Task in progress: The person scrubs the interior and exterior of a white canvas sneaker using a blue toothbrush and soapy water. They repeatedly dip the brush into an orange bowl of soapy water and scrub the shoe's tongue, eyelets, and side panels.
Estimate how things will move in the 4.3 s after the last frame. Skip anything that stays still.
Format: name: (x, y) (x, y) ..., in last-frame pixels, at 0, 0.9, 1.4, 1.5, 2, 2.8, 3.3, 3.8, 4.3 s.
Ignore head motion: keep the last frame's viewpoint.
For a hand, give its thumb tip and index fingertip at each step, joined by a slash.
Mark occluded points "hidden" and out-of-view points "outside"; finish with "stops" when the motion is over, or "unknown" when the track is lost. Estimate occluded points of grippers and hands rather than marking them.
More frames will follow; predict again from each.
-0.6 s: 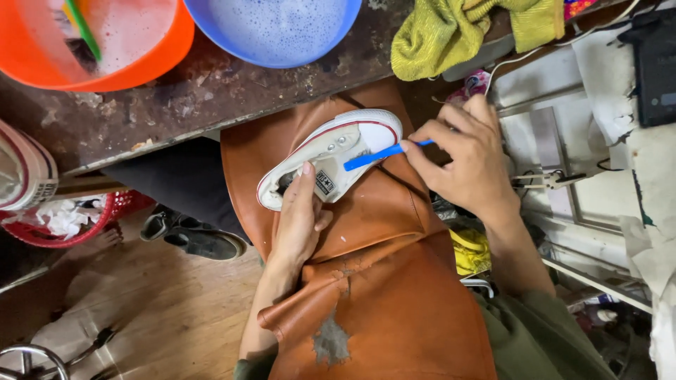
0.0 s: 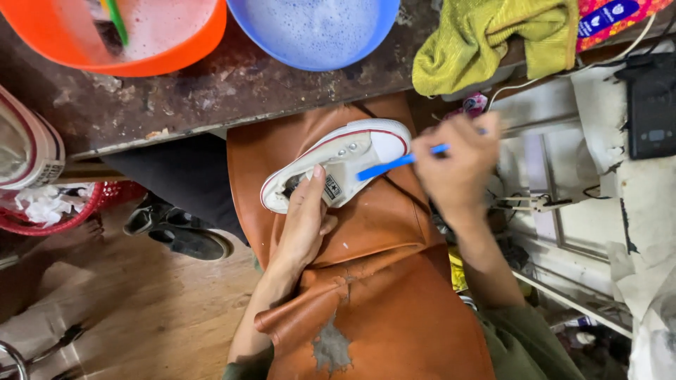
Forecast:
blue toothbrush: (399, 163) (405, 162) (385, 178) (406, 161) (403, 160) (383, 159) (395, 169) (409, 153) (377, 173)
left hand: (318, 166)/(333, 184) (333, 172)/(335, 176) (345, 185)/(334, 180) (345, 185)/(334, 178) (349, 190)/(336, 181) (344, 192)/(337, 175) (329, 205)/(331, 172) (319, 202)/(331, 164) (304, 204)/(327, 155)
right hand: (435, 131)/(437, 153) (438, 132)/(442, 155) (417, 146)/(423, 170) (444, 128)/(446, 153) (432, 123)/(443, 145) (416, 124)/(425, 147) (433, 130)/(433, 161) (455, 124)/(451, 152) (417, 138)/(422, 167)

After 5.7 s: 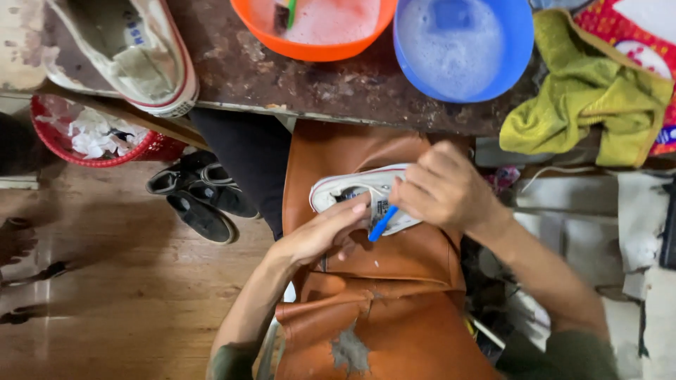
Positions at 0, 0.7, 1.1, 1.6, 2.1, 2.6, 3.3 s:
white canvas sneaker: (382, 198) (391, 224) (390, 222) stops
blue toothbrush: (389, 215) (380, 229) (386, 220) (383, 225) (384, 219) (378, 226) (381, 224)
left hand: (365, 207)/(376, 194) (359, 219)/(377, 202) (357, 225)/(372, 207) (356, 227)/(382, 206) (349, 228)/(379, 212) (356, 226)/(384, 213) (352, 223)/(380, 210)
right hand: (394, 177)/(412, 194) (383, 202)/(399, 203) (399, 181)/(417, 199) (385, 194)/(398, 209) (388, 184)/(400, 201) (376, 189)/(400, 207) (395, 192)/(405, 212)

